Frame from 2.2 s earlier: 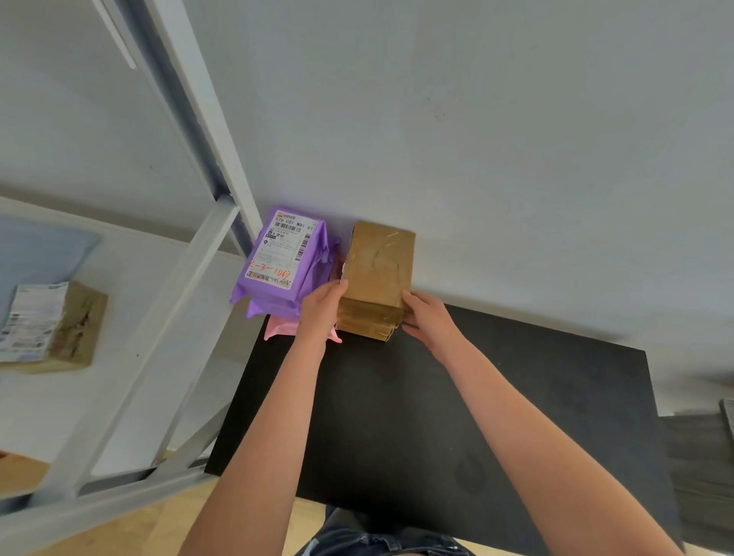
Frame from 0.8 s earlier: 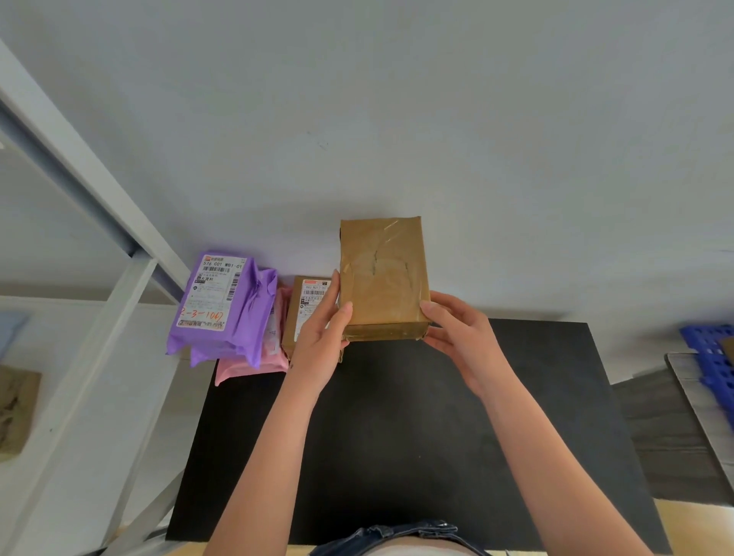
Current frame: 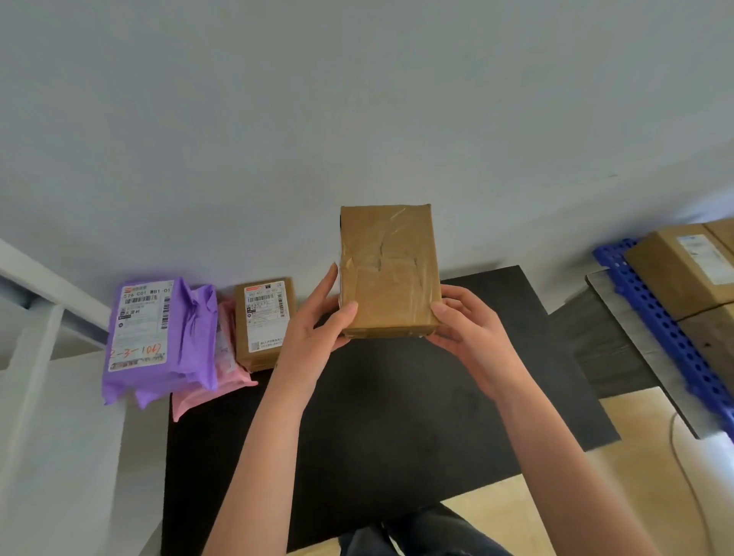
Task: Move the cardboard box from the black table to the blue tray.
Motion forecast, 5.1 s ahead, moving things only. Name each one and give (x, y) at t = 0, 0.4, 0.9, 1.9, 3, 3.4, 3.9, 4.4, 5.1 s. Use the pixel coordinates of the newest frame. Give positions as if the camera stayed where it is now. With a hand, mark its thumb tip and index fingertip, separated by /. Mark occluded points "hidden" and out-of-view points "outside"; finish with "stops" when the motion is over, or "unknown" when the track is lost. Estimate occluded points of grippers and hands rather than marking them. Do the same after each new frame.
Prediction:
taped cardboard box: (389, 269) (455, 301) (711, 398) outside outside outside outside outside outside
left hand: (361, 296)/(338, 260) (432, 341)/(408, 295) (719, 458)/(653, 380) outside outside outside outside outside outside
right hand: (429, 304)/(424, 293) (501, 341)/(488, 324) outside outside outside outside outside outside outside

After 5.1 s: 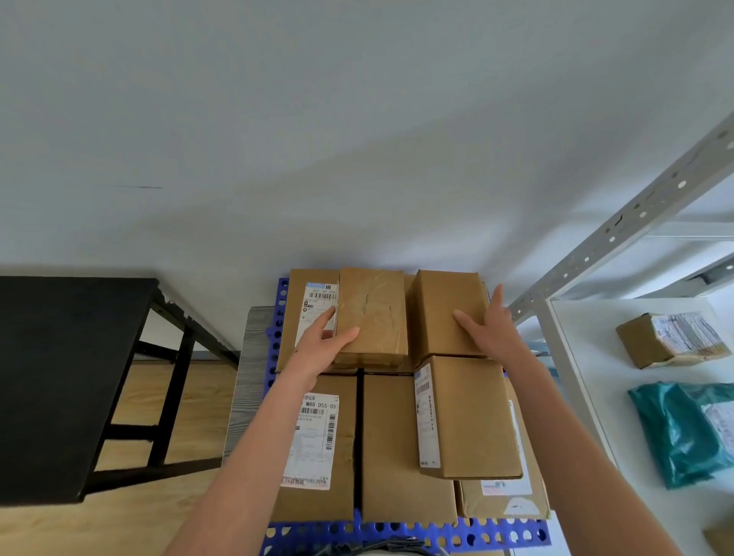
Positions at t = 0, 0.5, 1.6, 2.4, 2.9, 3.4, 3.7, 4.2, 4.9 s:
cardboard box with side label: (468, 416) (468, 416) (452, 414) (445, 410) (448, 407) (445, 401) (445, 401) (445, 401) hidden
left hand: (360, 327)/(335, 305) (362, 330)/(339, 306) (365, 349)/(319, 321) (411, 432)/(392, 412) (434, 434)/(410, 405) (306, 438)/(307, 427) (111, 512)/(117, 500) outside outside
right hand: (451, 310)/(500, 283) (440, 312)/(476, 290) (435, 378)/(498, 331) (451, 381)/(505, 322) (456, 380)/(509, 338) (414, 400)/(428, 356) (267, 472)/(266, 433) outside outside

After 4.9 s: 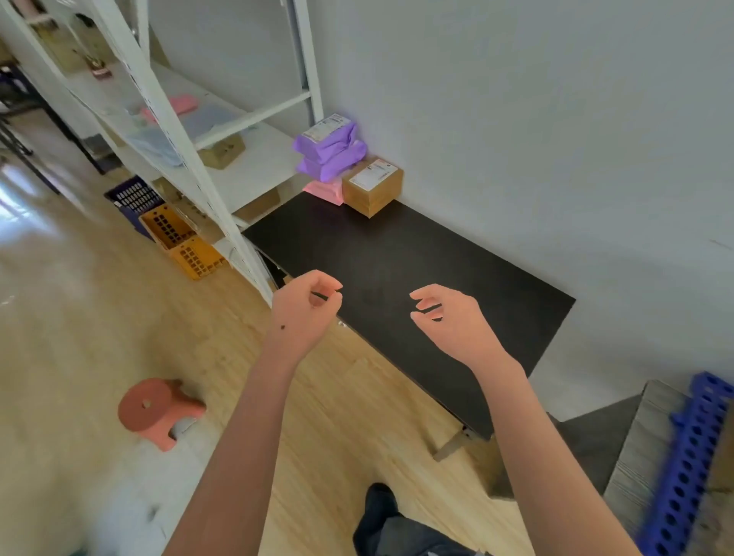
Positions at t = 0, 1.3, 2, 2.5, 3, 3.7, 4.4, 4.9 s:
cardboard box with white label: (373, 186) (373, 186) (377, 188) (382, 200) (384, 204) (387, 168) (405, 181) (433, 242)
left hand: (338, 293)/(340, 285) (313, 162)/(318, 156) (355, 168)/(360, 161) (357, 185)/(359, 181) (356, 184)/(360, 182) (339, 128)/(353, 130) (344, 141)/(375, 130) (362, 187)/(406, 180)
right hand: (413, 311)/(411, 295) (337, 175)/(343, 166) (358, 182)/(380, 175) (361, 182)/(381, 183) (363, 191)/(389, 192) (366, 150)/(390, 152) (357, 156)/(397, 169) (374, 220)/(421, 235)

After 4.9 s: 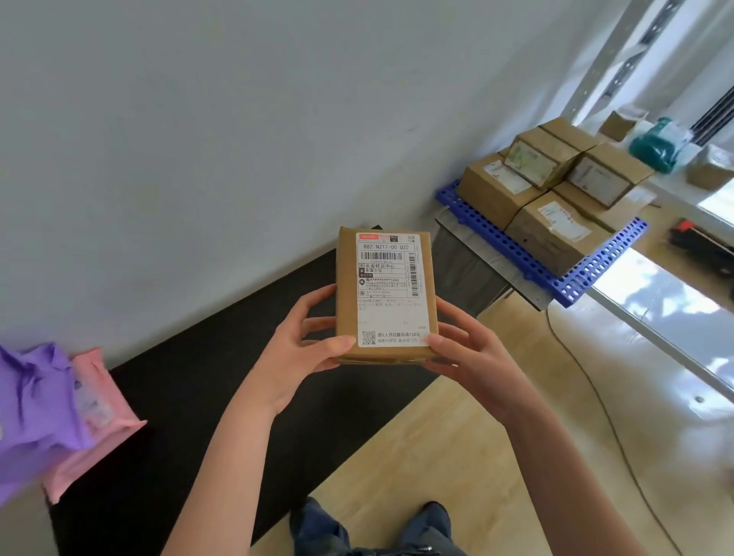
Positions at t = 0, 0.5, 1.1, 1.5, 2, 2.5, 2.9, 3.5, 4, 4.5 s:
cardboard box with white label: (387, 295) (578, 305) (677, 251) (685, 210) (694, 192) (653, 180) (596, 180) (582, 188) stops
left hand: (355, 341)/(337, 285) (573, 345)/(531, 294) (680, 274)/(643, 233) (695, 222)/(657, 192) (726, 197)/(676, 181) (687, 187)/(643, 183) (621, 187)/(588, 187) (601, 194)/(580, 190) (599, 192)/(583, 186) (608, 183)/(598, 175)
right hand: (422, 339)/(423, 297) (622, 350)/(615, 309) (728, 285)/(705, 258) (733, 234)/(707, 217) outside/(715, 192) (699, 182)/(679, 171) (651, 153)/(639, 144) (625, 169)/(614, 150) (625, 169)/(610, 150) (628, 160)/(613, 141)

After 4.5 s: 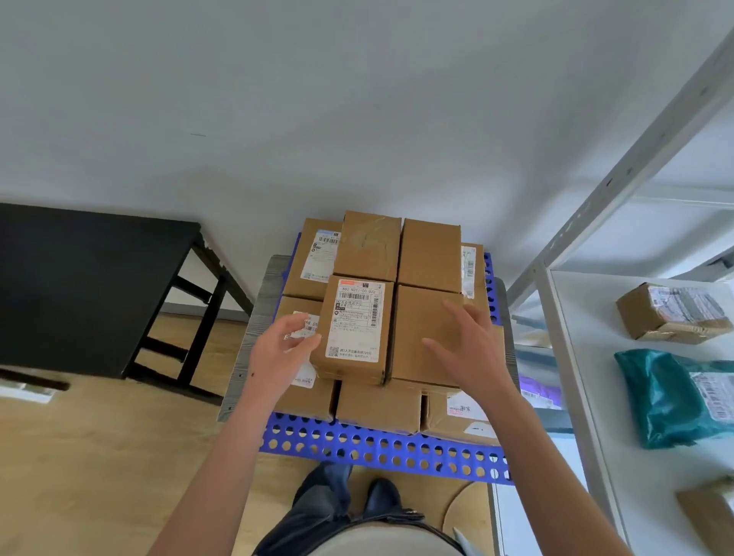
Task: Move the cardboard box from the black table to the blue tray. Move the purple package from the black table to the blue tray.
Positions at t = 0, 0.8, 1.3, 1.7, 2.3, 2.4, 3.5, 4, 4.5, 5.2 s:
left hand: (320, 335)/(312, 312) (183, 372)/(184, 361) outside outside outside outside outside outside outside outside
right hand: (424, 337)/(445, 298) (301, 336)/(287, 319) (31, 370)/(18, 357) outside outside outside outside outside outside outside

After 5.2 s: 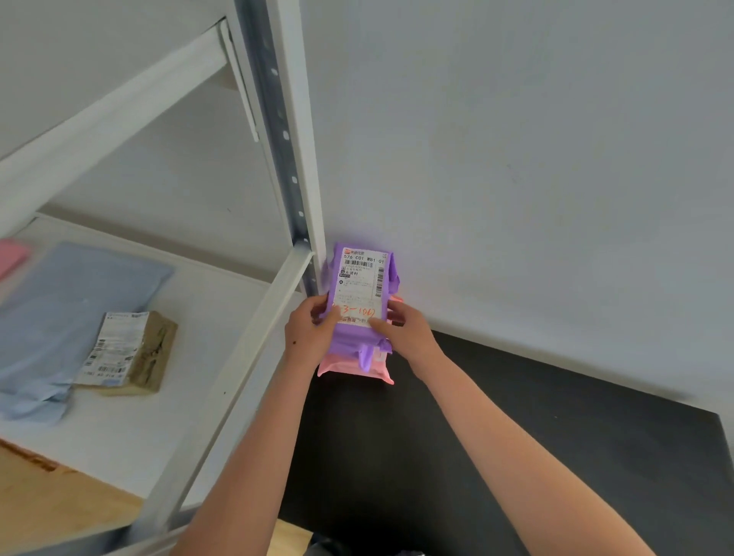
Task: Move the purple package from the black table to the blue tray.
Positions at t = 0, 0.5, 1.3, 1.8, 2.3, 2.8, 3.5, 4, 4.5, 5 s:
purple package with orange writing: (360, 291) (415, 303) (590, 443) outside outside outside outside outside outside outside
left hand: (338, 306)/(330, 299) (392, 331)/(383, 294) (544, 465)/(563, 401) outside outside outside outside outside outside outside
right hand: (370, 320)/(377, 304) (435, 345)/(445, 313) (584, 520)/(654, 459) outside outside outside outside outside outside outside

